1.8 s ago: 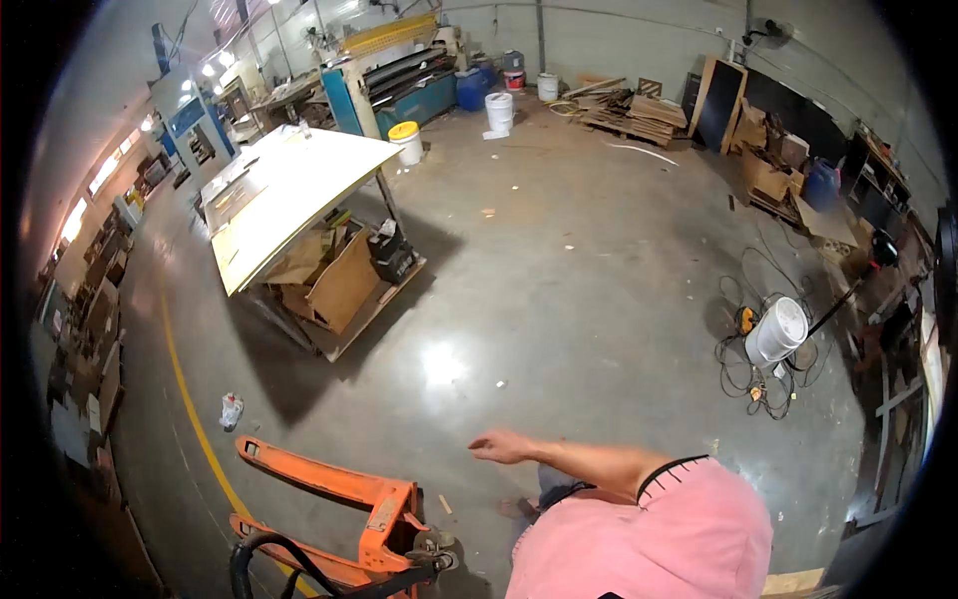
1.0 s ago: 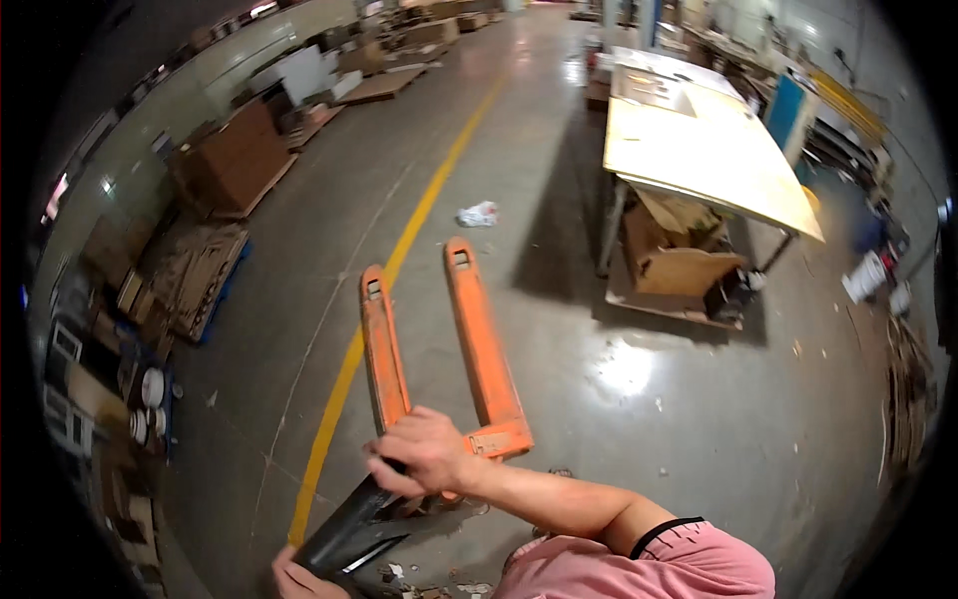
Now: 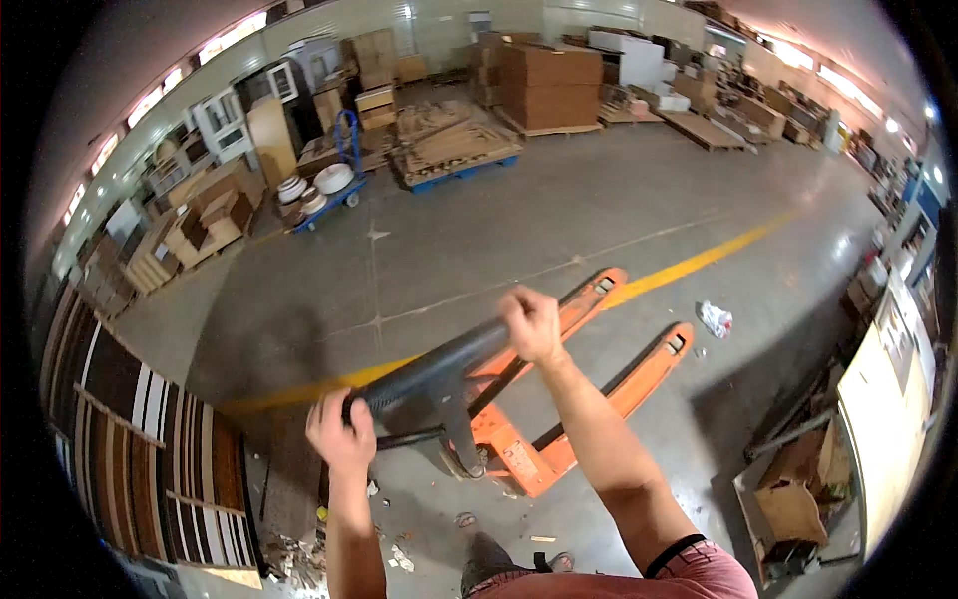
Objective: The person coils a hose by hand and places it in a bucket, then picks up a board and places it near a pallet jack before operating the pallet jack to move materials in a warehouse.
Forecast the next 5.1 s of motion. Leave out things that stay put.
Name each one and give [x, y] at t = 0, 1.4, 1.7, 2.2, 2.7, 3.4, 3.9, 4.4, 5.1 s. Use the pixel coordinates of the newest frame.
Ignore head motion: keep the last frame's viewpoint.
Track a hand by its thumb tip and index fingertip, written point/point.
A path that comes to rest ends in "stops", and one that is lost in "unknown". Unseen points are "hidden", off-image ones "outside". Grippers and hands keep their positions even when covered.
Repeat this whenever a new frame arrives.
orange pallet jack: [512, 427] [379, 204] [375, 178] [416, 139] [454, 118] [519, 95] [560, 121] [598, 123] [635, 115]
left hand: [359, 397]/[349, 389] [342, 130]/[342, 134] [357, 110]/[359, 115] [396, 88]/[398, 93] [449, 69]/[452, 73] [549, 64]/[552, 68] [583, 76]/[585, 76] [607, 87]/[608, 86] [624, 82]/[627, 83]
right hand: [504, 298]/[504, 304] [405, 115]/[410, 123] [413, 104]/[415, 110] [437, 89]/[439, 94] [462, 70]/[464, 76] [523, 66]/[523, 69] [551, 109]/[554, 110] [556, 112]/[557, 109] [586, 82]/[585, 91]

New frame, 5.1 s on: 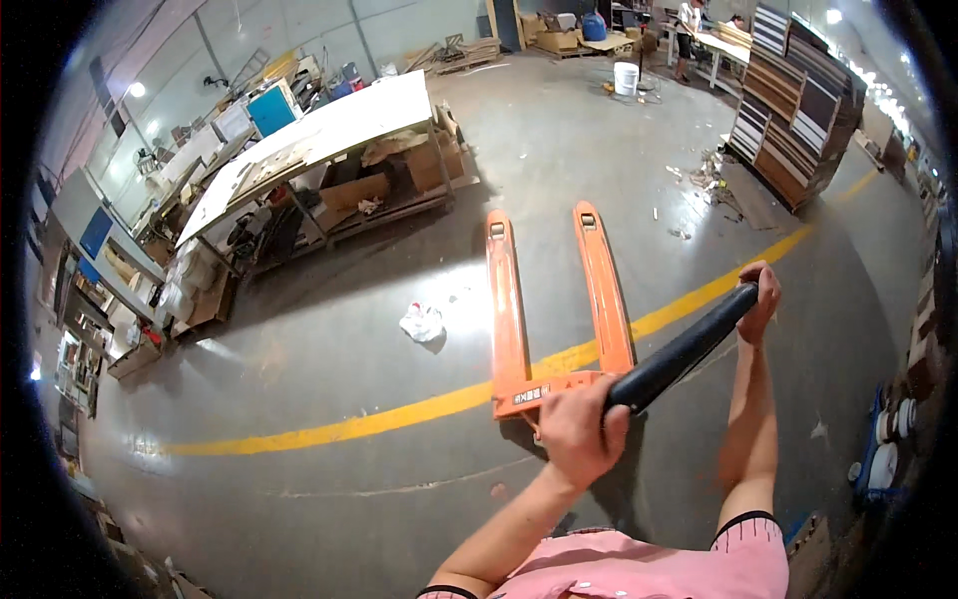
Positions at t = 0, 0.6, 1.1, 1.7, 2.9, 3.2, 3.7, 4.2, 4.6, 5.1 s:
orange pallet jack: [557, 383] [484, 249] [522, 155] [538, 106] [532, 35] [519, 28] [508, 19] [490, 16] [482, 19] [478, 17]
left hand: [623, 397]/[613, 377] [482, 188]/[482, 189] [503, 100]/[505, 111] [541, 57]/[538, 65] [527, 18]/[527, 23] [512, 16]/[513, 21] [492, 13]/[492, 18] [482, 12]/[482, 15] [482, 11]/[481, 13] [464, 13]/[463, 13]
right hand: [761, 270]/[747, 275] [640, 171]/[652, 182] [622, 104]/[622, 117] [627, 59]/[625, 69] [554, 12]/[557, 17] [537, 10]/[540, 14] [515, 6]/[517, 9] [503, 4]/[505, 6] [501, 5]/[503, 7] [482, 5]/[484, 7]

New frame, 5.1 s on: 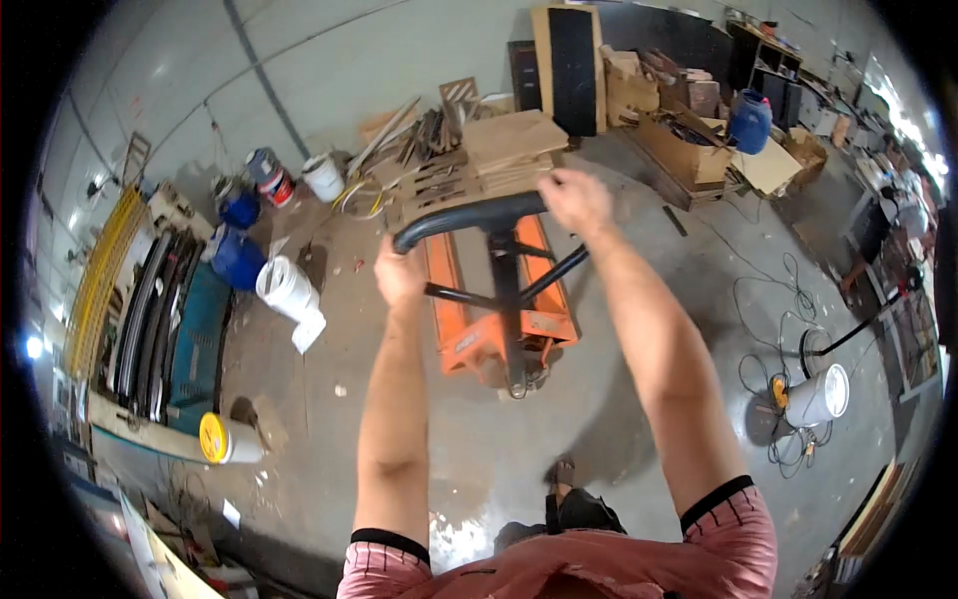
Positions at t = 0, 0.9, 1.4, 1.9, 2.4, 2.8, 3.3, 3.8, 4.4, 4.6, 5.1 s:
orange pallet jack: [504, 326] [430, 185] [477, 209] [494, 239] [487, 301] [517, 317] [488, 215] [471, 144] [475, 169] [474, 157] [464, 132]
left hand: [412, 242]/[406, 242] [430, 190]/[423, 200] [418, 172]/[414, 168] [464, 367]/[456, 378] [504, 451]/[494, 438] [529, 498]/[521, 492] [444, 260]/[428, 238] [397, 201]/[402, 206] [423, 151]/[417, 145] [428, 138]/[426, 149] [418, 130]/[416, 127]
right hand: [545, 177]/[556, 177] [551, 134]/[556, 146] [518, 111]/[529, 121] [569, 330]/[566, 336] [587, 435]/[586, 408] [594, 486]/[590, 455] [553, 239]/[564, 205] [539, 137]/[546, 135] [528, 110]/[529, 99] [535, 111]/[537, 104] [515, 94]/[518, 84]

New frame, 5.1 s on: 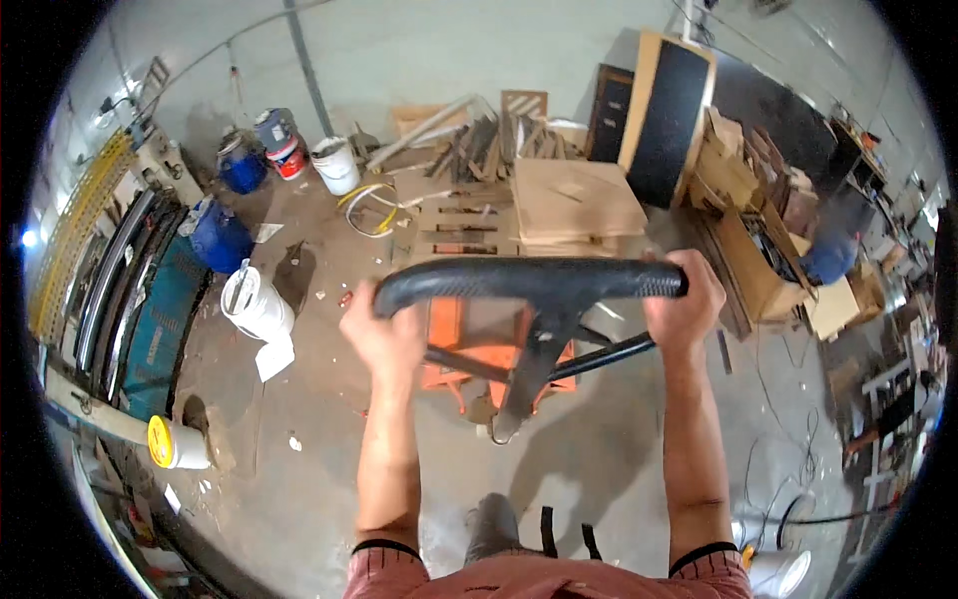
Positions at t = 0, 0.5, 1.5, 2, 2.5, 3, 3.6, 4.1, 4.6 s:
orange pallet jack: [501, 359] [504, 246] [493, 257] [492, 310] [493, 317] [507, 320] [510, 322] [493, 330] [508, 315]
left hand: [397, 296]/[395, 283] [432, 126]/[422, 126] [400, 398]/[389, 402] [450, 460]/[446, 445] [492, 564]/[471, 545] [488, 531]/[472, 526] [476, 497]/[463, 491] [491, 441]/[471, 446] [483, 529]/[465, 527]
right hand: [649, 275]/[668, 257] [591, 121]/[603, 108] [583, 462]/[585, 450] [555, 456]/[572, 451] [536, 543]/[549, 538] [564, 516]/[572, 514] [577, 487]/[582, 488] [603, 422]/[612, 425] [550, 519]/[563, 516]

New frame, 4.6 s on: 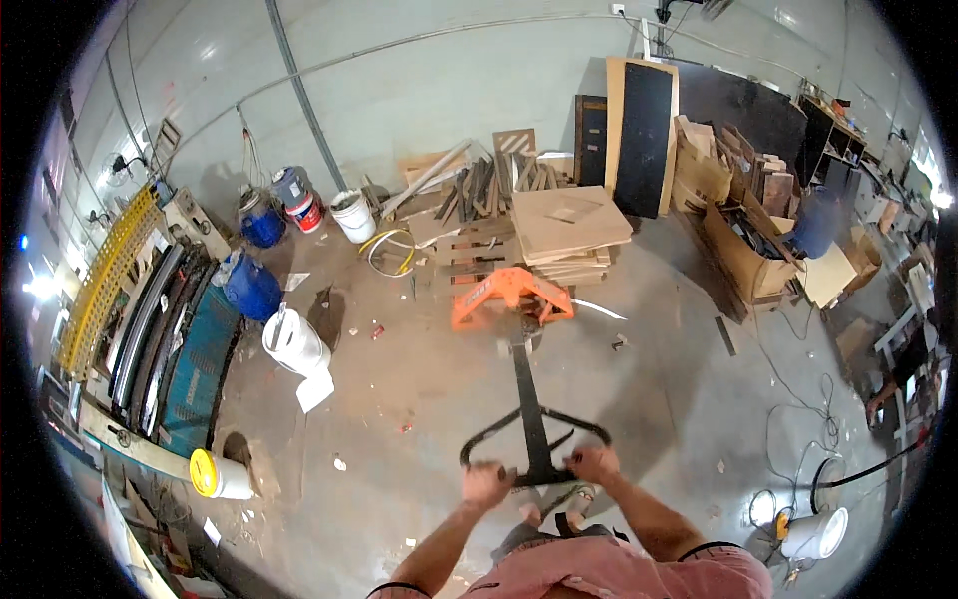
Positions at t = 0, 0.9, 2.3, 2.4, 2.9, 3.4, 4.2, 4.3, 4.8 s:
orange pallet jack: [513, 304] [519, 306] [529, 300] [540, 298] [554, 311] [588, 317] [575, 312] [573, 314] [552, 311]
left hand: [514, 472]/[500, 475] [500, 390]/[490, 397] [515, 470]/[502, 471] [510, 428]/[500, 434] [506, 472]/[499, 472] [508, 352]/[492, 365] [502, 350]/[487, 360] [495, 343]/[483, 356] [506, 453]/[493, 457]
right hand: [567, 460]/[578, 460] [579, 365]/[586, 370] [569, 457]/[580, 460] [569, 418]/[579, 420] [569, 465]/[578, 465] [586, 342]/[593, 342] [583, 341]/[589, 334] [581, 332]/[587, 330] [569, 446]/[581, 450]

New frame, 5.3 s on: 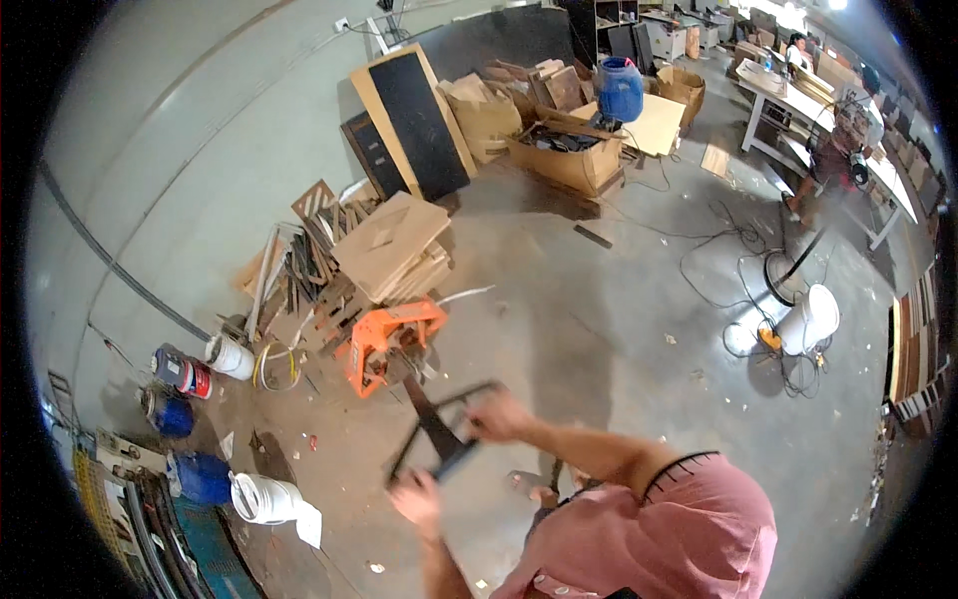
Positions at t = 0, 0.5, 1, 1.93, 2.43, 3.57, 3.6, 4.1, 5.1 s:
orange pallet jack: [395, 344] [399, 342] [419, 344] [410, 345] [418, 344] [392, 346] [395, 350] [386, 352] [347, 368]
left hand: [416, 469]/[411, 472] [372, 426]/[371, 437] [490, 504]/[479, 503] [437, 473]/[429, 478] [478, 499]/[471, 506] [374, 427]/[369, 432] [376, 427]/[369, 429] [410, 460]/[403, 466] [380, 413]/[383, 425]
right hand: [468, 425]/[479, 420] [422, 371]/[425, 362] [524, 464]/[531, 461] [477, 434]/[488, 430] [514, 468]/[521, 465] [423, 378]/[430, 369] [427, 380]/[435, 372] [446, 412]/[451, 407] [411, 369]/[423, 362]

